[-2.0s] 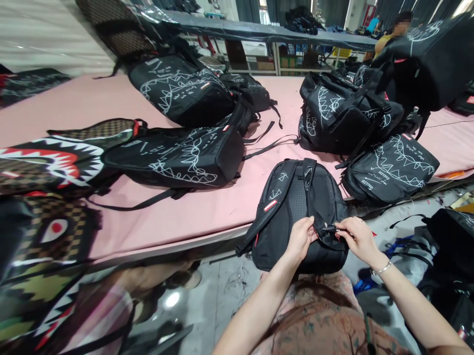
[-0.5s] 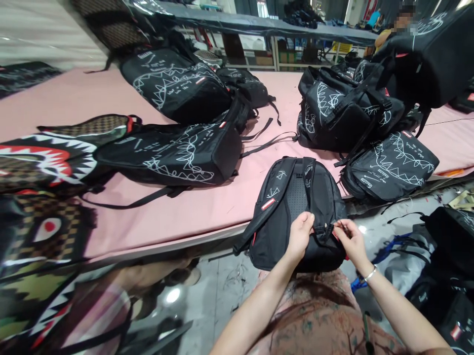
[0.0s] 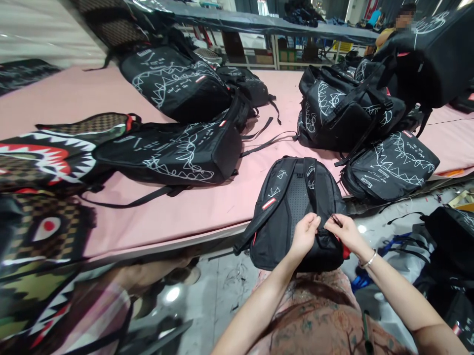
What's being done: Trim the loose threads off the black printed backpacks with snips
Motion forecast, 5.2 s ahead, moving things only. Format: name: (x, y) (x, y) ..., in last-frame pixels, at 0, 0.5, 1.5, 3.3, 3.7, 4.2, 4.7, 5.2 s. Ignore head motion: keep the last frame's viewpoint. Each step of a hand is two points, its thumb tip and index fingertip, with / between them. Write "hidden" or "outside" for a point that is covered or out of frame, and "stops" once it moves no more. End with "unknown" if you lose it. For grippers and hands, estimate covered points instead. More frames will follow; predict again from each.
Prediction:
black backpack with white-printed straps: (296, 207) (296, 208) (298, 208) (301, 198) (299, 213) stops
thread snips with red handle: (338, 222) (343, 227) hidden (328, 227) (339, 235) (343, 231) (347, 237) (350, 235)
left hand: (321, 219)/(317, 227) (320, 217)/(316, 227) (316, 211)/(315, 217) (317, 228)/(317, 227) (325, 226)/(318, 235) (330, 237)/(325, 236) (329, 237)/(328, 236) (331, 237)/(330, 233)
right hand: (324, 225)/(331, 230) (341, 229)/(339, 227) unknown

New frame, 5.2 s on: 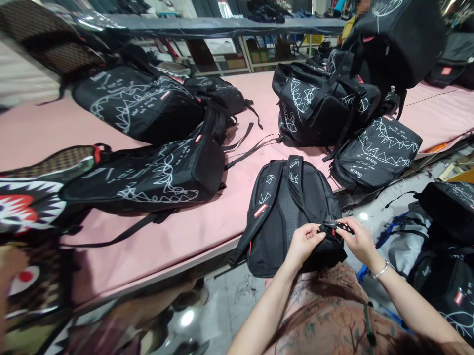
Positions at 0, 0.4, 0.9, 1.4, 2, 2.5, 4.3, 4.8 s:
black backpack with white-printed straps: (291, 215) (292, 215) (293, 215) (292, 215) (293, 215) (292, 216) (299, 195) (311, 195)
thread snips with red handle: (344, 228) (340, 230) (340, 230) (339, 227) (342, 229) (338, 230) (346, 265) (349, 239)
left hand: (325, 234)/(324, 230) (318, 237)/(327, 229) (319, 237)/(328, 229) (324, 225)/(323, 232) (321, 223)/(311, 233) (322, 223)/(312, 233) unknown
right hand: (338, 229)/(337, 227) (339, 233)/(337, 225) (340, 232)/(336, 224) (333, 232)/(334, 222) (336, 232)/(335, 222) (339, 231)/(334, 226) (339, 278)/(337, 274) (340, 244)/(345, 244)

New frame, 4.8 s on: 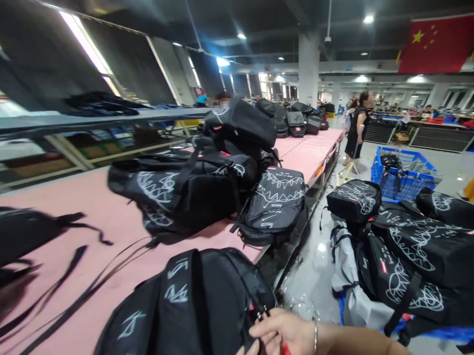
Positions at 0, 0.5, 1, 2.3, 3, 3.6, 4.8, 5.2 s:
black backpack with white-printed straps: (189, 314) outside outside outside outside outside outside (137, 350)
thread snips with red handle: (267, 320) outside outside (281, 349) (277, 352) outside hidden hidden
right hand: (254, 343)/(267, 330) outside outside outside outside/(266, 352) outside (241, 288)/(245, 277) (221, 302)/(224, 271)

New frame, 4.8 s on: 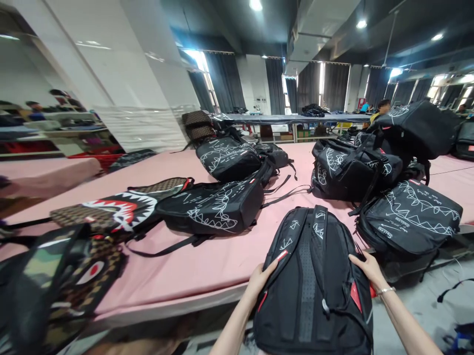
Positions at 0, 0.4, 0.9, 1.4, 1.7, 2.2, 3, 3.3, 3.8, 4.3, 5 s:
black backpack with white-printed straps: (313, 281) (313, 231) (302, 216) (305, 218) (308, 220) (308, 220) (308, 221) (303, 223) (309, 229) (317, 243) (312, 245)
thread snips with red handle: hidden hidden (331, 272) (341, 281) (343, 273) (328, 265) (339, 266) (333, 228) (345, 230) (346, 250) (330, 260)
right hand: (351, 256)/(352, 251) (352, 250)/(359, 232) (332, 275)/(330, 253) (332, 278)/(326, 265) (339, 262)/(325, 264) (326, 254)/(319, 265) (336, 252)/(325, 260) (327, 220)/(322, 212) (328, 221)/(332, 225) (328, 243)/(332, 246) (319, 254)/(319, 237)

